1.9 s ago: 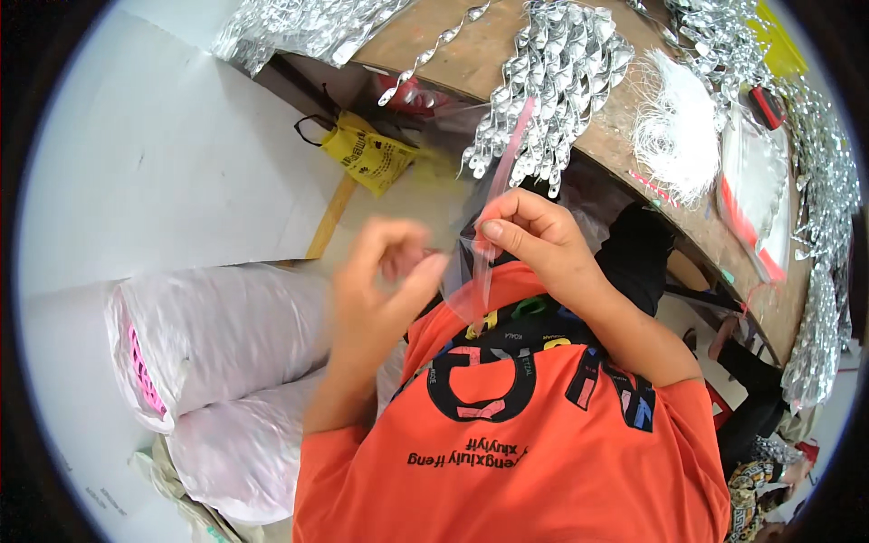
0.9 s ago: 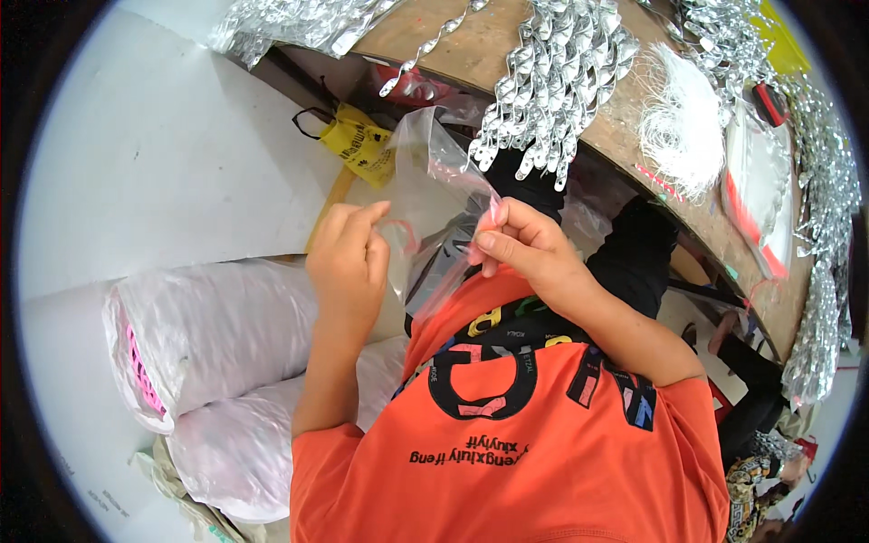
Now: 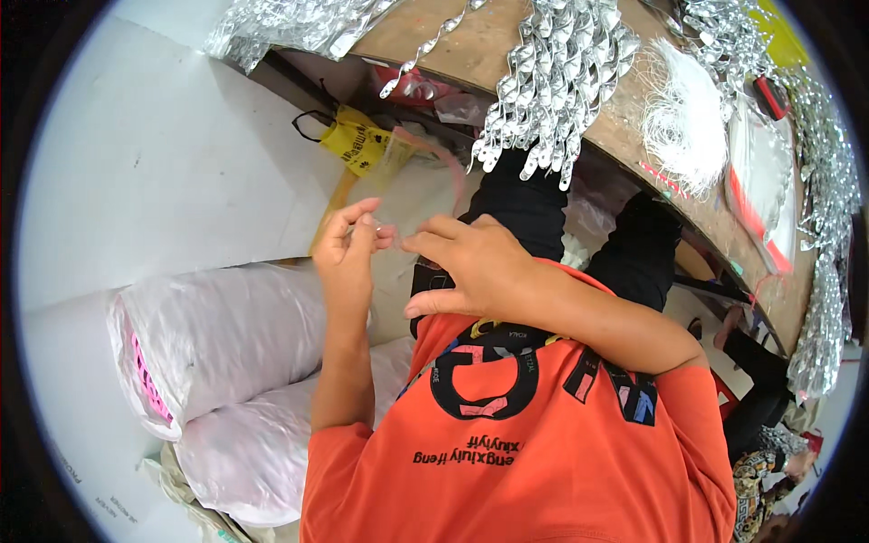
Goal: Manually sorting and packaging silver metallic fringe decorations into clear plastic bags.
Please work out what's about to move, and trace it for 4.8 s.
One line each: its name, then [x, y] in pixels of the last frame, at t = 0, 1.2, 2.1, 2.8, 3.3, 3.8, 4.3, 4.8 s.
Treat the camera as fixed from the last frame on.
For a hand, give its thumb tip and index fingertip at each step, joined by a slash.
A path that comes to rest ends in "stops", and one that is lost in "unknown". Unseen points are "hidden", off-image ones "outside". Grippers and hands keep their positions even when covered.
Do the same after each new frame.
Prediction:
clear plastic bag: [414, 204] [305, 236] [427, 267] [462, 224] [464, 188] [500, 140] [503, 126] [495, 119]
bunch of silver spiral decorations: [559, 76] [559, 76] [559, 76] [559, 76] [559, 76] [559, 76] [577, 31] [547, 80]
pink adhesive backing strip: [441, 152] [300, 63] hidden hidden hidden hidden hidden hidden
left hand: [366, 215]/[377, 203] [209, 176]/[180, 159] [444, 197]/[427, 172] [488, 103]/[464, 97] [493, 46]/[468, 41] [513, 25]/[500, 27] [502, 27]/[497, 32] [499, 31]/[494, 35]
right hand: [415, 290]/[424, 254] [462, 163]/[444, 161] [573, 235]/[566, 241] [602, 174]/[590, 183] [626, 126]/[607, 124] [633, 76]/[625, 75] outside outside

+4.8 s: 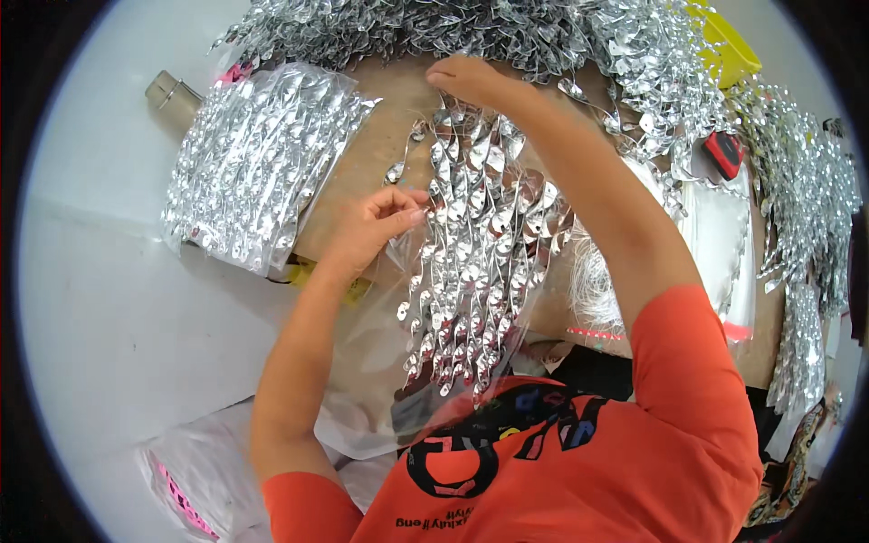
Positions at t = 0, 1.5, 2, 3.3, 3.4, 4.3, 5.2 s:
clear plastic bag: [428, 319] [451, 309] [442, 311] [446, 320] [446, 320] [529, 395] [609, 186]
bunch of silver spiral decorations: [475, 244] [451, 273] [443, 278] [438, 286] [438, 285] [494, 230] [552, 130]
pink adhesive backing strip: hidden hidden hidden hidden hidden [139, 309] [794, 130]
left hand: [419, 215]/[415, 218] [413, 201]/[414, 201] [408, 199]/[408, 199] [406, 203]/[389, 186] [404, 205]/[387, 189] [202, 319]/[212, 287] unknown
right hand: [427, 79]/[429, 77] [573, 197]/[553, 183] [499, 169]/[477, 173] [523, 336]/[523, 305] [523, 334]/[524, 302] [762, 310]/[758, 295] unknown

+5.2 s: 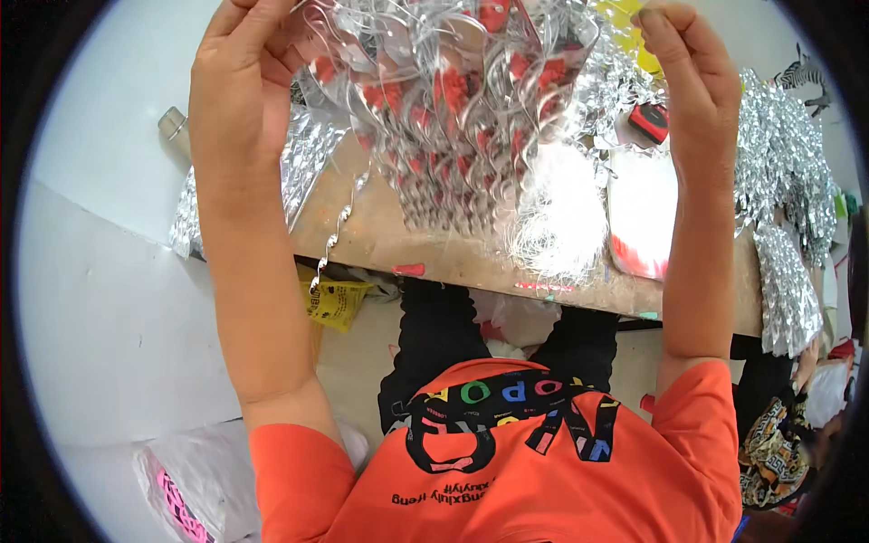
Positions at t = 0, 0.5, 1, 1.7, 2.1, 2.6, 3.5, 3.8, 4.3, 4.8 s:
clear plastic bag: [455, 115] [470, 108] [491, 107] [486, 82] [462, 189] [459, 210] [455, 211] [452, 208] [456, 217] [459, 219]
bunch of silver spiral decorations: [455, 115] [463, 108] [484, 106] [479, 82] [451, 175] [459, 199] [455, 201] [452, 200] [456, 209] [458, 211]
pink adhesive backing strip: [513, 26] [620, 27] [573, 13] [613, 81] [541, 273] [541, 273] [555, 268] [556, 267] [546, 277] [544, 280]
left hand: outside outside [372, 4]/[377, 13] outside [542, 198]/[547, 182] [454, 302]/[458, 307] [454, 309]/[457, 315] [458, 317]/[460, 320] [448, 305]/[457, 315] [457, 310]/[461, 321]
right hand: [652, 25]/[638, 19] [638, 97]/[634, 97] [621, 84]/[623, 88] [606, 149]/[603, 154] [450, 314]/[437, 315] [524, 298]/[516, 294] [490, 278]/[488, 269] [480, 268]/[487, 261] [482, 319]/[485, 311] [474, 326]/[473, 315]

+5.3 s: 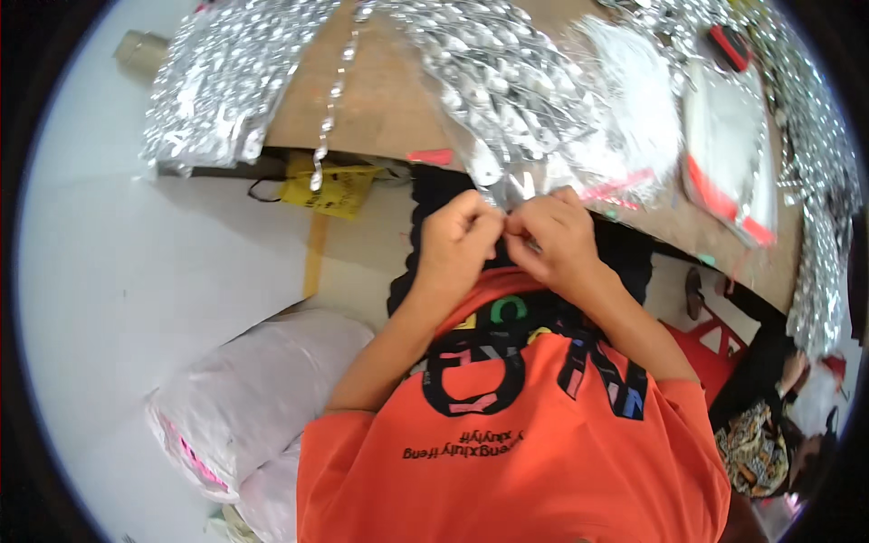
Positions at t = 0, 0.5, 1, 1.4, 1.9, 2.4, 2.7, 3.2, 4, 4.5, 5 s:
pink adhesive backing strip: [604, 190] [749, 269] [749, 301] [721, 259] [642, 173] [673, 186] [620, 187] [560, 161] [545, 137] [547, 150] [553, 152]
left hand: [498, 215]/[501, 229] [444, 219]/[447, 231] [468, 196]/[514, 168] [464, 209]/[493, 184] [449, 214]/[475, 197] [448, 221]/[468, 201] [449, 221]/[470, 197] [442, 202]/[453, 187] [425, 141]/[402, 115] [487, 202]/[470, 154] [476, 185]/[447, 127]
right hand: [518, 236]/[524, 234] [806, 310]/[803, 310] [717, 321]/[718, 323] [702, 284]/[711, 250] [590, 208]/[575, 186] [631, 214]/[635, 175] [582, 214]/[571, 187] [580, 196]/[574, 183] [568, 142]/[579, 113] [553, 189]/[547, 145] unknown

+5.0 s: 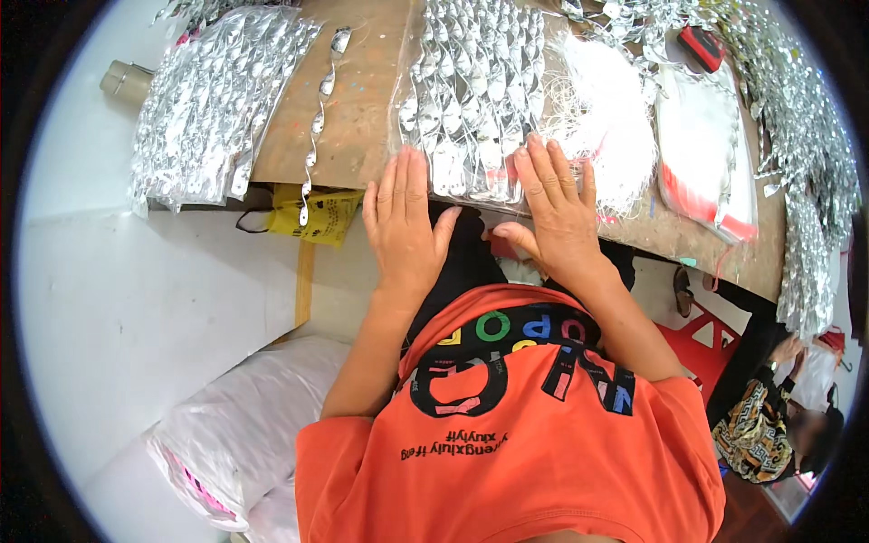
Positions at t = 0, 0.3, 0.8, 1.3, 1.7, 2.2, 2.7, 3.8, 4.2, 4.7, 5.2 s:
clear plastic bag: [472, 102] [473, 94] [477, 100] [485, 92] [484, 89] [480, 91] [499, 77] [491, 110] [483, 109] [476, 113] [473, 120]
bunch of silver spiral decorations: [472, 102] [473, 94] [477, 100] [485, 92] [484, 89] [480, 91] [499, 77] [491, 110] [483, 109] [476, 113] [473, 120]
pink adhesive backing strip: [502, 174] [502, 174] [502, 174] [564, 181] [586, 185] [648, 186] hidden hidden [644, 218] stops
left hand: [454, 210]/[421, 156] [432, 202]/[394, 149] [457, 230]/[460, 212] [504, 194]/[509, 162] [506, 191]/[503, 159] [518, 196]/[511, 159] [505, 185]/[502, 148] [519, 211]/[514, 209] [516, 213]/[514, 208] [471, 214]/[472, 145] [429, 205]/[440, 190]

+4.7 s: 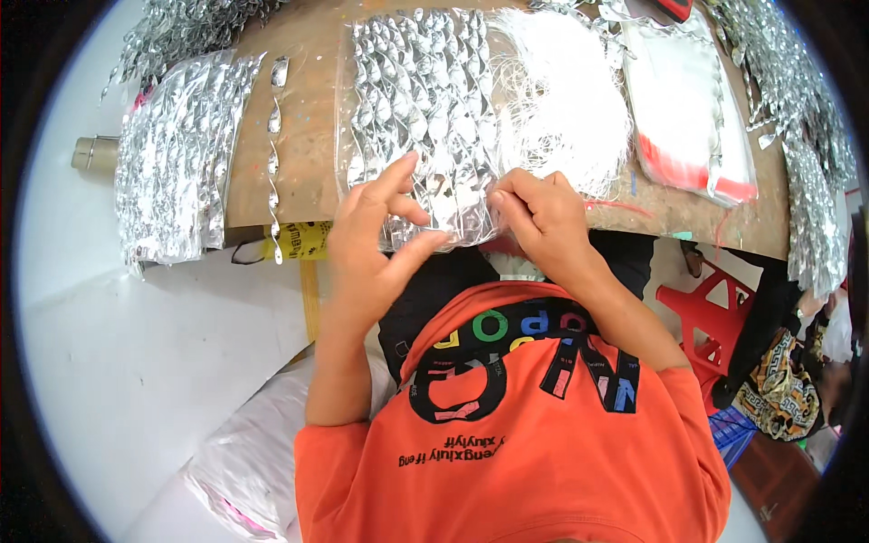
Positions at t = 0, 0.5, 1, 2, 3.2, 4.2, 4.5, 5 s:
clear plastic bag: [418, 122] [420, 129] [416, 131] [423, 125] [439, 122] stops
left hand: [430, 231]/[414, 163] [388, 228]/[396, 212] [408, 236]/[407, 230] [440, 182]/[451, 153] [399, 180]/[410, 152] [461, 277]/[455, 228] [453, 260]/[441, 215] [452, 261]/[455, 228]
right hand: [502, 200]/[500, 201] [515, 195]/[515, 200] [537, 183]/[533, 191] [510, 208]/[495, 169] [773, 249]/[784, 238] [718, 252]/[725, 225] [711, 251]/[717, 230] [678, 308]/[677, 302]

